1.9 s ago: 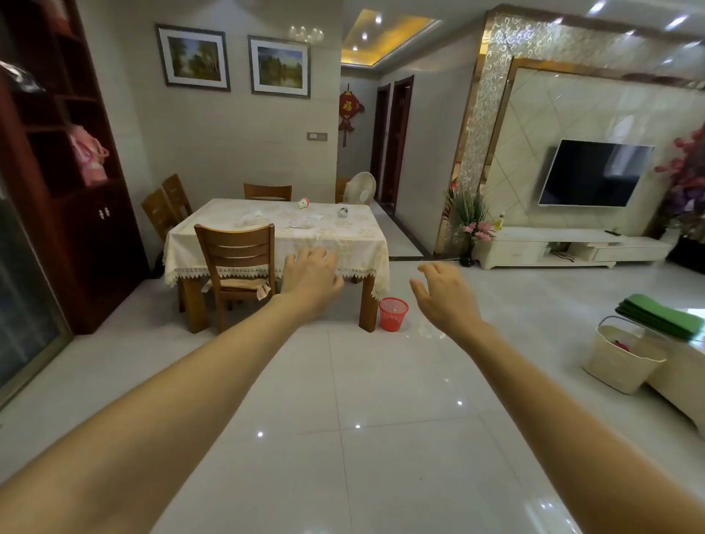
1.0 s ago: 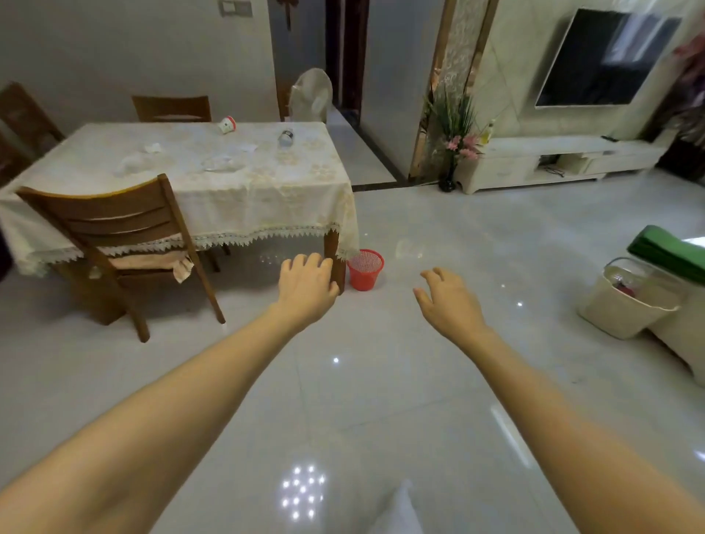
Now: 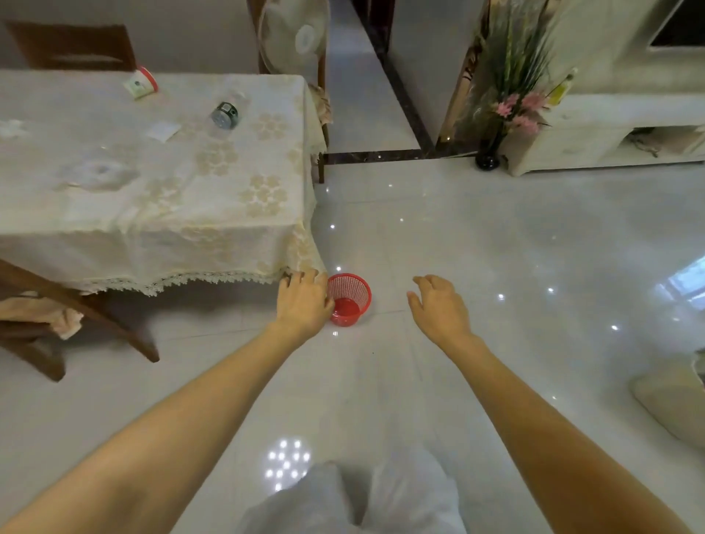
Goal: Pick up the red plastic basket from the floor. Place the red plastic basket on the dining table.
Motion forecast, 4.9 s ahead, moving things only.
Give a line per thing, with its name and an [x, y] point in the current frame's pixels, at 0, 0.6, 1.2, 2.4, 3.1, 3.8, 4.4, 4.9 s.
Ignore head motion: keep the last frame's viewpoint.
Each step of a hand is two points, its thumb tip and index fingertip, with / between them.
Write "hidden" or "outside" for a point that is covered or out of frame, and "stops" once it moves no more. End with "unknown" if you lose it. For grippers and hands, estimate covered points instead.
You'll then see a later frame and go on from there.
red plastic basket: [348, 299] [348, 299] [348, 299] [404, 181] [267, 160] [106, 88] outside outside
left hand: [327, 295]/[322, 274] [366, 265]/[356, 256] [340, 312]/[328, 313] [393, 192]/[370, 171] [233, 175]/[199, 137] [54, 93]/[17, 59] outside outside
right hand: [413, 293]/[420, 279] [401, 257]/[399, 251] [360, 289]/[368, 278] [447, 172]/[446, 160] [316, 156]/[319, 133] [148, 76]/[154, 59] [22, 52]/[32, 50] [76, 180]/[94, 159]

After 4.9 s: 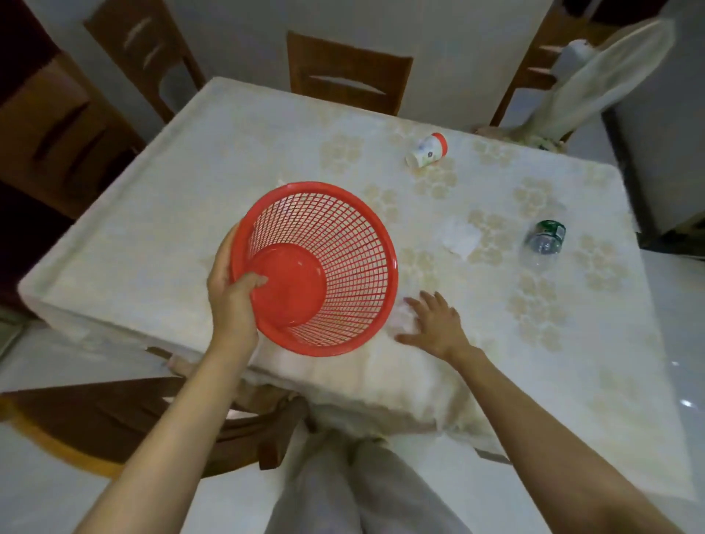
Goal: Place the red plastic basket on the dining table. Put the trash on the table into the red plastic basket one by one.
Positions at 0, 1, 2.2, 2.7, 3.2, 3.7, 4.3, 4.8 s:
red plastic basket: [314, 270] [430, 294] [77, 234] [65, 237] [165, 224] [147, 223] [189, 225] [279, 242]
clear plastic bag with scraps: [401, 318] [460, 248] [534, 333] stops
clear plastic bag: [236, 260] [236, 260] hidden [289, 259] [292, 213] [555, 318] stops
crumpled white tissue: [289, 193] [289, 193] [289, 193] [289, 193] [289, 193] [289, 193] [282, 198] [339, 184]
left hand: [268, 279]/[249, 226] [387, 294]/[379, 237] [2, 241]/outside [2, 239]/outside [115, 221]/[121, 173] [96, 232]/[84, 185] [146, 244]/[115, 199] [234, 257]/[211, 209]
right hand: [396, 335]/[408, 297] [526, 301]/[531, 277] [244, 284]/[243, 239] [244, 252]/[251, 246] [187, 203]/[195, 177] [246, 177]/[264, 161] [280, 201]/[283, 194] [326, 187]/[327, 171]

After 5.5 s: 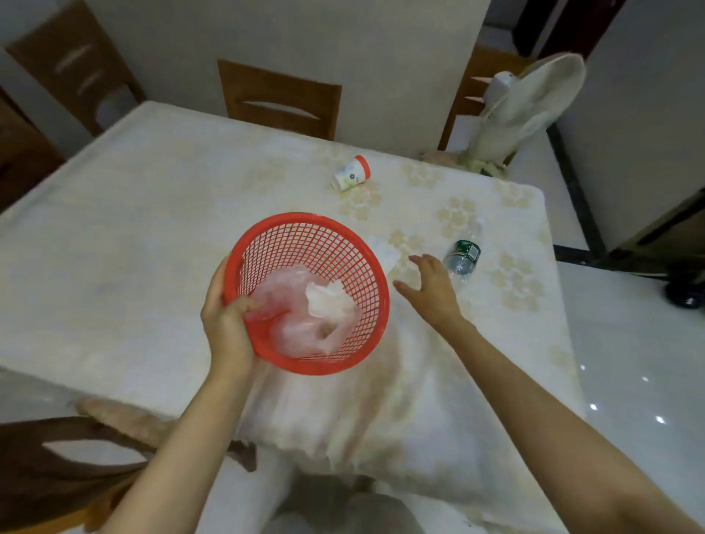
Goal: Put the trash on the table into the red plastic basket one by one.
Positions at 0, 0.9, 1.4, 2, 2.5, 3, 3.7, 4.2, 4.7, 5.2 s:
red plastic basket: [306, 293] [363, 289] [556, 316] [571, 343] [524, 314] [533, 281] [540, 181] [493, 193] [494, 181] [524, 187]
flat white napkin: [383, 253] [423, 201] [467, 288] [427, 337] stops
plastic bottle with green label: [464, 254] [464, 254] [464, 254] [464, 254] [464, 254] [461, 233] [510, 204] [481, 212] stops
paper cup with red rim: [351, 173] [351, 173] [351, 173] [351, 173] [351, 173] [351, 173] [351, 173] [351, 173] [350, 174] [420, 129]
left hand: [258, 309]/[239, 257] [325, 306]/[307, 256] [515, 325]/[490, 264] [555, 376]/[516, 327] [516, 349]/[476, 313] [537, 315]/[498, 290] [541, 200]/[510, 180] [504, 215]/[469, 204] [518, 194]/[487, 202] [553, 205]/[534, 209]
right hand: [396, 282]/[412, 260] [442, 204]/[441, 198] [559, 339]/[553, 296] [642, 302]/[630, 274] [499, 264]/[481, 232] [488, 241]/[469, 217] [568, 180]/[541, 162] [447, 142]/[427, 130] [369, 182]/[345, 162] [441, 134]/[414, 111]

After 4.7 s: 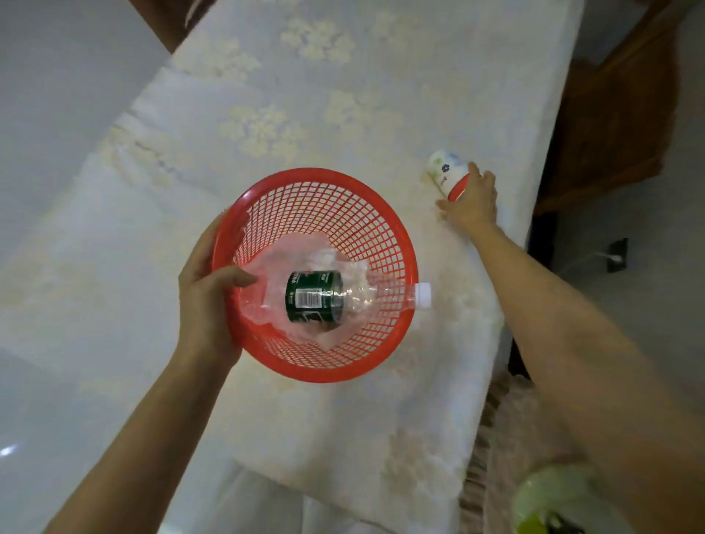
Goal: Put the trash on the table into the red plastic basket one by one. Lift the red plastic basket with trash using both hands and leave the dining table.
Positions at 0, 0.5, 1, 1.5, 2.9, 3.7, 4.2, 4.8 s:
red plastic basket: [315, 275] [272, 305] outside outside outside outside outside outside
paper cup with red rim: [449, 176] [416, 139] outside [301, 190] stops
left hand: [252, 280]/[243, 214] [200, 326]/[177, 253] outside outside outside outside outside outside
right hand: [438, 204]/[470, 169] [415, 184]/[450, 121] outside outside outside outside outside outside

